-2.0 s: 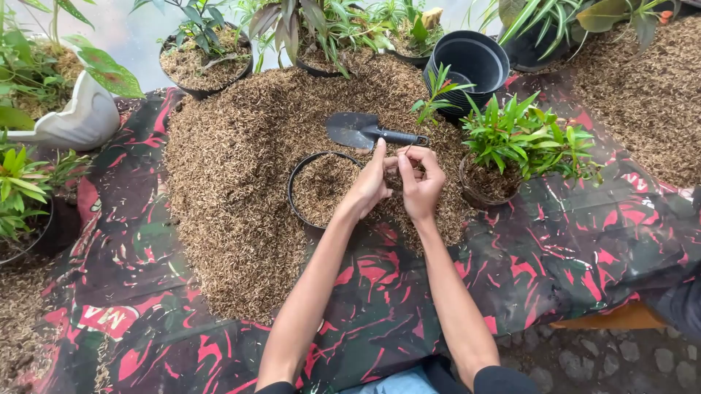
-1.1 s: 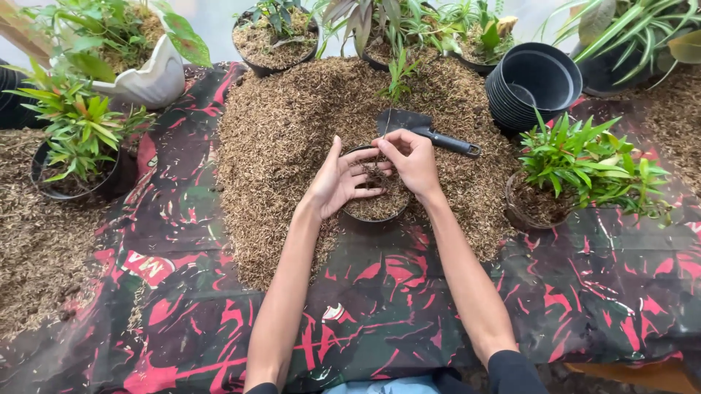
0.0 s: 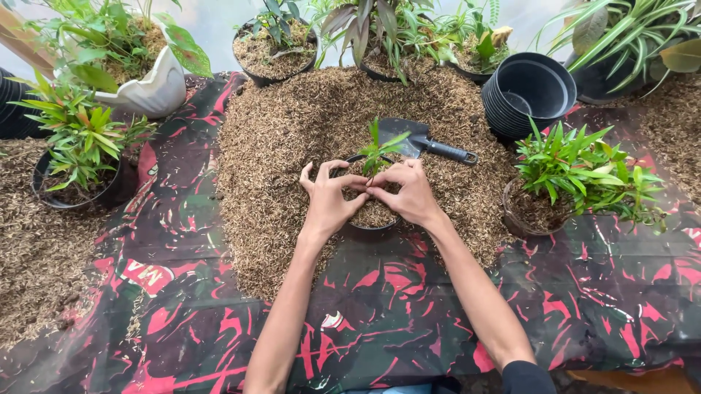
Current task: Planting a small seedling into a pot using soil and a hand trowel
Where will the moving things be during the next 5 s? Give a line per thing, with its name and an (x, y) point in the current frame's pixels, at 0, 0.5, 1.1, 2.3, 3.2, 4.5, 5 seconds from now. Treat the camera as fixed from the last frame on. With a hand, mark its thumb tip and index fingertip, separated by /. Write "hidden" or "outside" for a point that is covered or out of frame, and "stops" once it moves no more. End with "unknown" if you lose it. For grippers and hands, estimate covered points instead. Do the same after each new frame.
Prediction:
black hand trowel: (422, 141) (420, 140) (454, 181) (411, 145) (422, 152) (424, 197) (423, 156)
right hand: (369, 191)/(369, 187) (423, 150)/(424, 140) (475, 195)/(474, 186) (425, 154)/(422, 147) (438, 161)/(434, 150) (451, 200)/(445, 194) (449, 167)/(444, 162)

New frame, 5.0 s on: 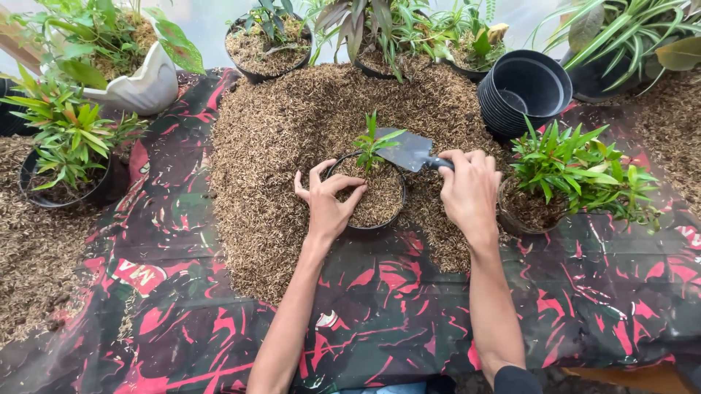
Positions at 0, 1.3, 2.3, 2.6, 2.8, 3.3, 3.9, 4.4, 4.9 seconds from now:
black hand trowel: (419, 155) (438, 166) (428, 169) (454, 192) (444, 192) (434, 204) (443, 179) (449, 163) (442, 156)
left hand: (366, 186)/(365, 183) (369, 190)/(368, 186) (363, 191)/(362, 187) (365, 191)/(363, 185) (365, 191)/(363, 185) (364, 191)/(362, 186) (347, 191)/(351, 189) (348, 180)/(350, 166) (349, 182)/(354, 172)
right hand: (446, 167)/(440, 161) (380, 160)/(383, 166) (371, 170)/(378, 175) (412, 169)/(413, 180) (393, 174)/(397, 183) (380, 196)/(388, 206) (391, 175)/(394, 183) (396, 154)/(399, 166) (384, 158)/(389, 160)

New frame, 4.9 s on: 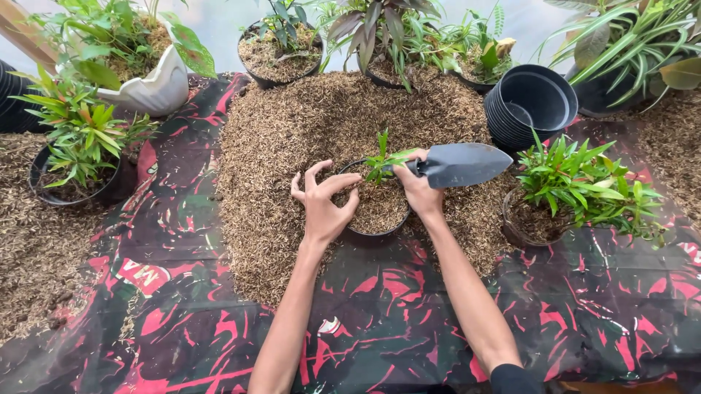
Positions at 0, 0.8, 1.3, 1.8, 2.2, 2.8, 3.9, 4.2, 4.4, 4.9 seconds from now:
black hand trowel: (449, 166) (458, 188) (442, 213) (444, 197) (436, 177) (456, 168) (454, 192) (458, 185) (448, 173) (443, 160)
left hand: (356, 189)/(362, 179) (362, 200)/(361, 192) (364, 216)/(363, 191) (370, 201)/(367, 186) (371, 201)/(371, 196) stops
right hand: (391, 166)/(395, 169) (408, 182)/(414, 194) (387, 205)/(395, 214) (400, 191)/(406, 204) (384, 177)/(390, 187) (405, 162)/(408, 175) (408, 190)/(414, 202) (413, 179)/(419, 195) (400, 178)/(406, 192) (384, 171)/(392, 179)

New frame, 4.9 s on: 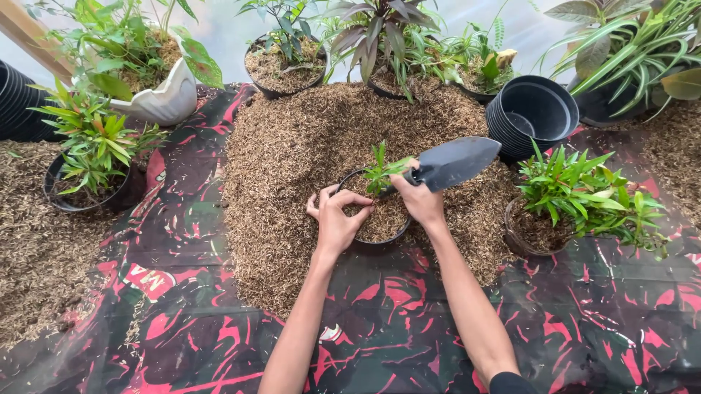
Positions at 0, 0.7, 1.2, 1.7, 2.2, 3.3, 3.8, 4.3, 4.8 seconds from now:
black hand trowel: (442, 167) (440, 206) (435, 216) (440, 189) (445, 191) (434, 173) (446, 201) (426, 226) (444, 221)
left hand: (372, 209)/(372, 202) (372, 208)/(371, 202) (372, 207)/(371, 201) (369, 210)/(370, 204) (345, 192)/(349, 174) (359, 194)/(364, 188) (349, 211)/(352, 207) (348, 209)/(355, 196) (351, 197)/(358, 184)
right hand: (385, 177)/(393, 185) (389, 206)/(398, 215) (383, 210)/(393, 222) (393, 189)/(401, 200) (399, 189)/(405, 199) (377, 185)/(388, 193) (394, 206)/(402, 215) (373, 213)/(382, 220) (393, 202)/(397, 215)

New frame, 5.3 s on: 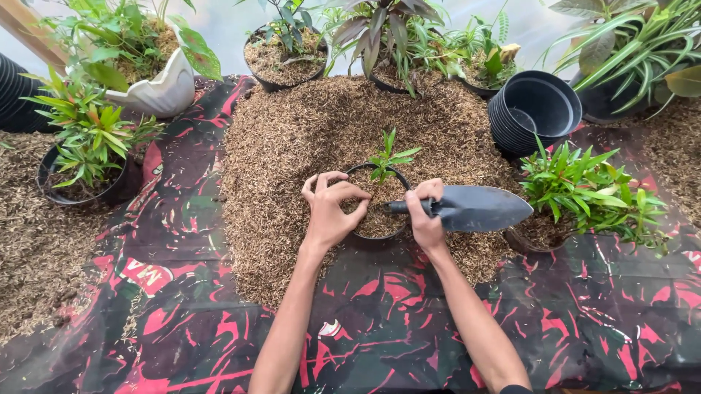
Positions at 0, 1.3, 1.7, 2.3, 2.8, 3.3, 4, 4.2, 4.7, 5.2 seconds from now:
black hand trowel: (460, 208) (447, 209) (457, 206) (452, 189) (441, 166) (455, 182) (445, 192) (435, 209) (448, 219) (443, 192)
left hand: (366, 203)/(370, 199) (368, 189)/(377, 185) (367, 190)/(376, 183) (367, 191)/(374, 178) (358, 190)/(364, 180) (368, 194)/(372, 191) (366, 191)/(369, 187) (367, 191)/(370, 188) (361, 200)/(367, 188) (360, 205)/(366, 191)
right hand: (409, 192)/(416, 206) (383, 210)/(394, 220) (410, 190)/(419, 204) (405, 172)/(411, 186) (385, 174)/(396, 180) (403, 181)/(408, 191) (394, 190)/(402, 200) (380, 206)/(389, 214) (399, 202)/(405, 214) (392, 188)/(397, 199)

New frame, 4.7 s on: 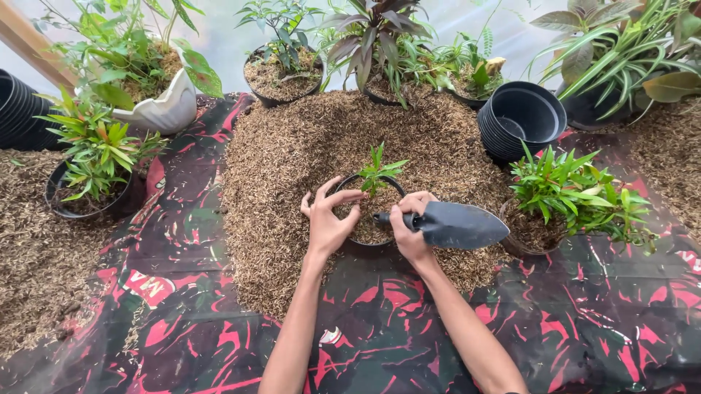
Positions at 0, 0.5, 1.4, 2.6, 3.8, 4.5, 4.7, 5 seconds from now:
black hand trowel: (442, 223) (437, 199) (455, 196) (439, 193) (438, 207) (452, 196) (435, 188) (427, 181)
left hand: (357, 207)/(363, 195) (357, 212)/(362, 199) (361, 200)/(365, 194) (364, 202)/(365, 194) (365, 201)/(366, 194) (360, 193)/(351, 169) (355, 181)/(349, 165) (344, 172)/(354, 164)
right hand: (395, 209)/(400, 220) (388, 196)/(393, 206) (406, 181)/(411, 192) (390, 187)/(397, 195) (390, 200)/(401, 214) (472, 216)/(468, 202) (453, 202)/(444, 190) (441, 190)/(432, 180)

